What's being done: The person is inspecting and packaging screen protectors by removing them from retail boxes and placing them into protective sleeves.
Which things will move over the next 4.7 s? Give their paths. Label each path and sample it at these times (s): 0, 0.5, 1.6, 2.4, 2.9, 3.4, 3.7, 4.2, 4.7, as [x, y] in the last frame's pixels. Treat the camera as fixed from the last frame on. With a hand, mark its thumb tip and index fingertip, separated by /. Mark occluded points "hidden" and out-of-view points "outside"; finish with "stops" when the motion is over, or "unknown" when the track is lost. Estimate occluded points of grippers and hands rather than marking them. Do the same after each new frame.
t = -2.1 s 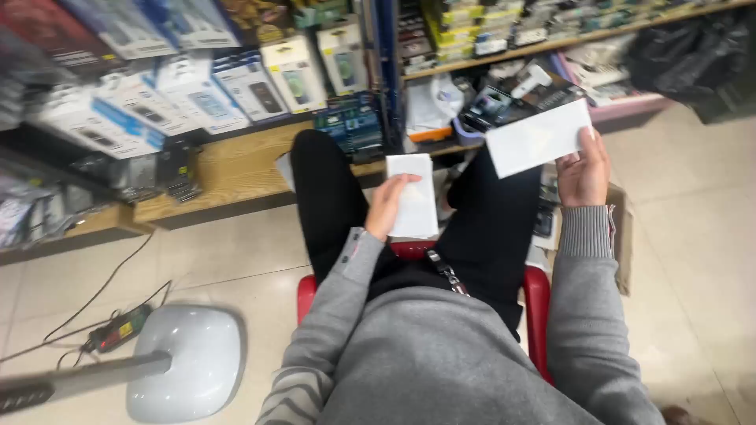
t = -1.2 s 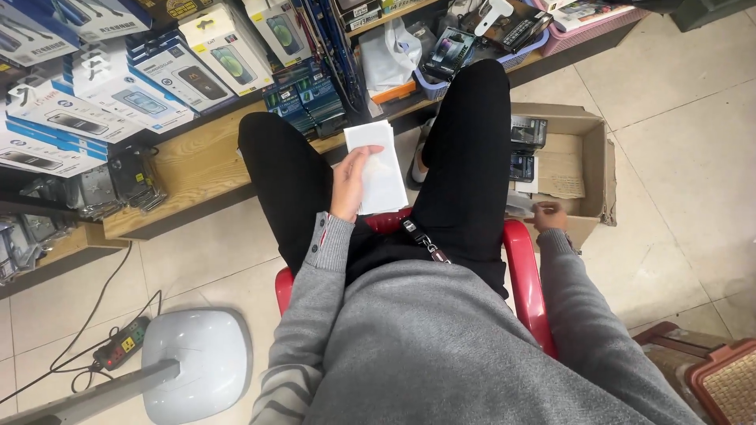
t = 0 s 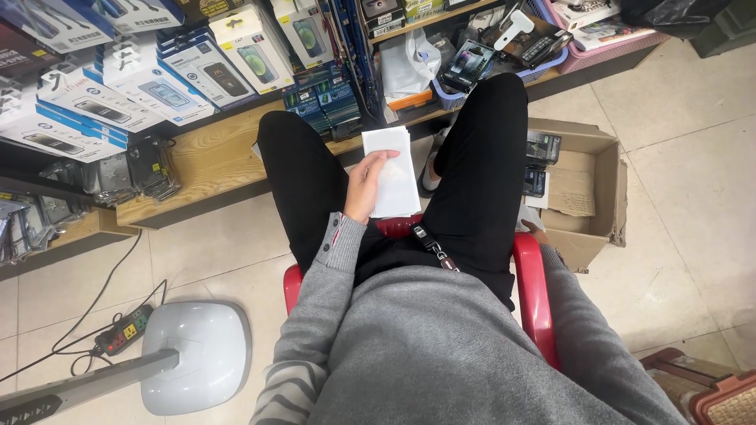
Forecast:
white paper sleeve: [392, 172] [391, 168] [407, 173] [409, 173] [388, 159] [400, 173] [397, 170] [384, 161] [398, 164]
black screen protector with gold gorilla logo: hidden hidden hidden [426, 128] [440, 109] [424, 133] [415, 130] [386, 116] [413, 126]
left hand: [383, 158]/[398, 154] [385, 162]/[393, 146] [415, 174]/[406, 155] [412, 169]/[413, 170] [384, 153]/[392, 163] [406, 164]/[408, 177] [400, 160]/[404, 174] [377, 146]/[385, 160] [399, 157]/[402, 172]
right hand: [516, 234]/[522, 219] [533, 92]/[531, 84] [428, 125]/[423, 127] [434, 112]/[438, 121] [460, 92]/[459, 107] [436, 112]/[445, 88] [432, 116]/[426, 86] [402, 162]/[388, 150] [425, 118]/[413, 124]

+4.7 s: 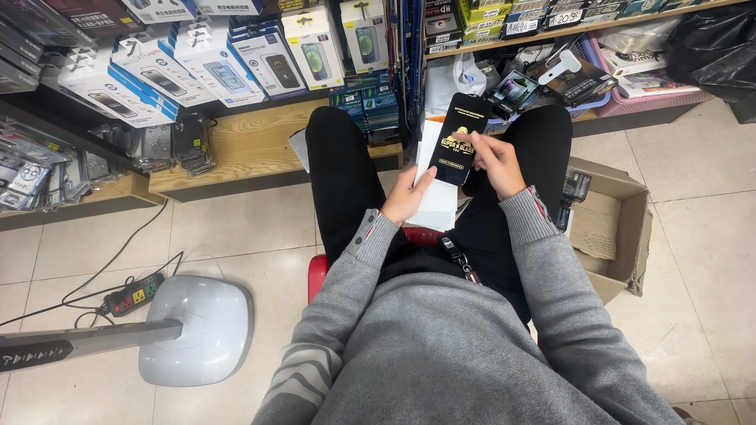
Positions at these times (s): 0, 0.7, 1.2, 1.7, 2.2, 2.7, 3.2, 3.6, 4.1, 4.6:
black screen protector with gold gorilla logo: [458, 139] [452, 136] [440, 126] [462, 144] [463, 145] [453, 136] [467, 151] [460, 142] [442, 129] [444, 129]
left hand: [441, 166]/[440, 181] [434, 160]/[436, 177] [423, 154]/[428, 168] [441, 168]/[443, 183] [442, 169]/[444, 184] [433, 161]/[435, 177] [444, 173]/[444, 187] [438, 166]/[439, 182] [423, 154]/[428, 169] [429, 157]/[431, 172]
right hand: [471, 133]/[458, 137] [448, 154]/[442, 128] [439, 169]/[430, 165] [487, 131]/[480, 117] [459, 145]/[453, 120] [442, 166]/[431, 156] [488, 124]/[481, 104] [464, 140]/[462, 111] [445, 168]/[434, 157] [456, 151]/[445, 157]

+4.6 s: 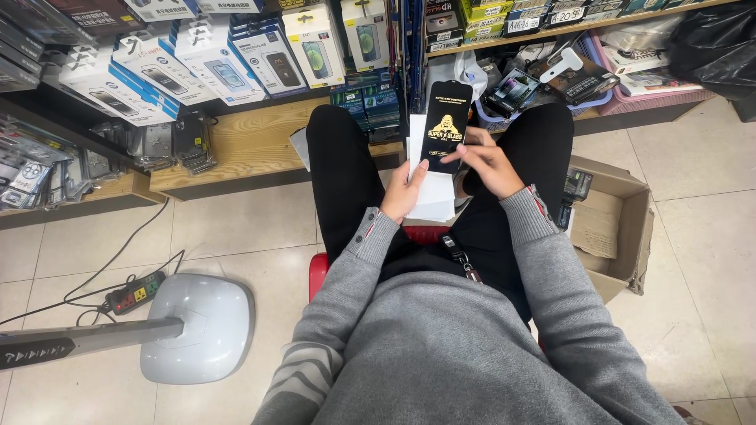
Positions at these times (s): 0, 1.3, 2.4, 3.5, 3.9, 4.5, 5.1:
black screen protector with gold gorilla logo: [445, 128] [453, 134] [456, 136] [431, 123] [454, 135] [462, 143] [449, 131]
left hand: [430, 155]/[432, 170] [433, 160]/[436, 174] [435, 164]/[437, 178] [417, 151]/[423, 162] [435, 162]/[438, 174] [441, 168]/[443, 182] [429, 158]/[434, 170]
right hand: [457, 149]/[446, 156] [443, 168]/[431, 156] [484, 127]/[494, 99] [449, 158]/[440, 158] [483, 128]/[467, 126] [469, 136]/[467, 109] [444, 167]/[434, 161]

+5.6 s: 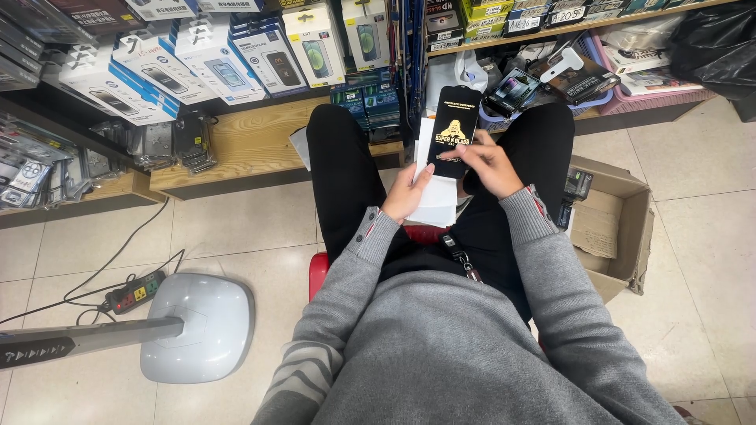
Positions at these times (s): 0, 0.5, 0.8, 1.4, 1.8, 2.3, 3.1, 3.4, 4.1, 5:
white paper sleeve: [437, 169] [446, 182] [441, 173] [437, 169] [443, 177] [438, 167] [433, 165] [441, 172] stops
black screen protector with gold gorilla logo: [454, 132] [472, 154] [463, 141] [453, 132] [467, 146] [454, 133] [447, 127] [461, 139] stops
left hand: [435, 161]/[439, 173] [448, 177]/[450, 188] [442, 170]/[445, 181] [435, 164]/[439, 175] [443, 176]/[444, 188] [433, 164]/[435, 177] [430, 157]/[434, 170] [438, 166]/[441, 177] stops
right hand: [460, 149]/[449, 153] [487, 125]/[490, 98] [452, 155]/[446, 136] [464, 143]/[452, 147] [489, 125]/[480, 104] [471, 137]/[464, 118] [459, 149]/[446, 149] [487, 126]/[474, 111] [454, 153]/[447, 133] [455, 152]/[443, 139]

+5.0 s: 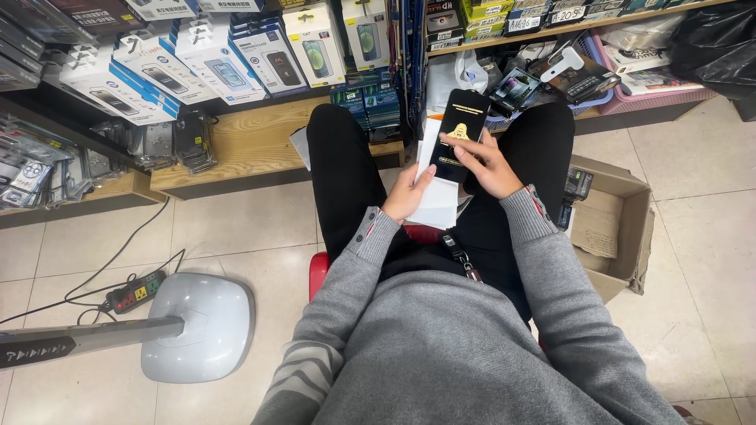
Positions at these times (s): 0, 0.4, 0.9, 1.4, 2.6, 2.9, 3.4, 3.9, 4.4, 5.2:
white paper sleeve: [439, 170] [430, 163] [438, 167] [444, 177] [438, 167] [441, 173] [438, 187] [444, 194] stops
black screen protector with gold gorilla logo: [459, 136] [442, 124] [450, 128] [467, 142] [452, 127] [466, 135] [485, 122] [492, 111] [471, 129] [464, 147]
left hand: [438, 164]/[443, 178] [424, 152]/[430, 163] [433, 162]/[437, 173] [445, 172]/[446, 185] [441, 162]/[441, 172] [447, 166]/[446, 166] [438, 164]/[441, 164] [448, 173]/[451, 173] stops
right hand: [455, 151]/[443, 138] [447, 159]/[439, 171] [491, 124]/[459, 139] [502, 115]/[493, 91] [469, 139]/[467, 130] [461, 141]/[457, 135] [483, 122]/[480, 117] [484, 127]/[488, 120] [467, 136]/[462, 127] [481, 130]/[490, 106]

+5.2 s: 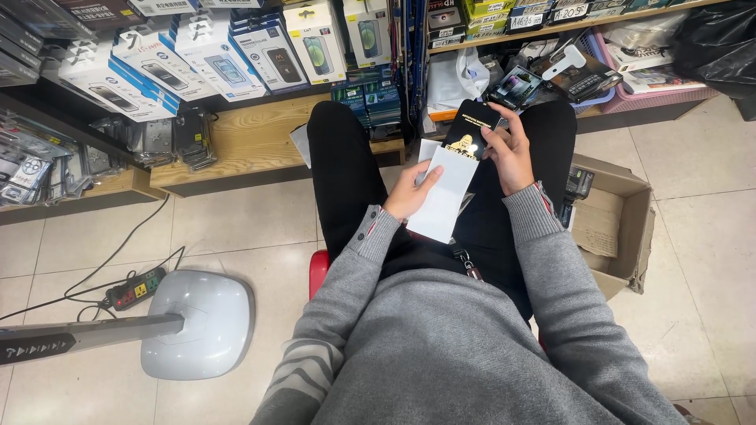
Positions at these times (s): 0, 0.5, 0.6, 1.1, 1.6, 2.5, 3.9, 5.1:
stack of white paper sleeves: [429, 179] [426, 177] [426, 177] [425, 175] [425, 173] [432, 164] [438, 176] [427, 171]
white paper sleeve: [442, 195] [439, 193] [439, 193] [437, 190] [436, 188] [466, 169] [556, 241] hidden
black screen protector with gold gorilla logo: [465, 145] [457, 154] [455, 156] [446, 163] [438, 182] hidden hidden hidden
white paper sleeve: hidden hidden hidden hidden hidden [433, 153] [438, 176] [451, 174]
left hand: [445, 168]/[450, 167] [444, 167]/[447, 161] [443, 166]/[445, 160] [439, 163]/[442, 158] [437, 161]/[440, 157] [427, 154]/[443, 157] [433, 156]/[448, 158] [445, 166]/[436, 147]
right hand: [482, 128]/[491, 104] [476, 133]/[480, 114] [475, 134]/[476, 117] [467, 140]/[465, 129] [461, 146]/[455, 141] [506, 129]/[503, 119] [537, 248]/[543, 244] [474, 140]/[474, 130]

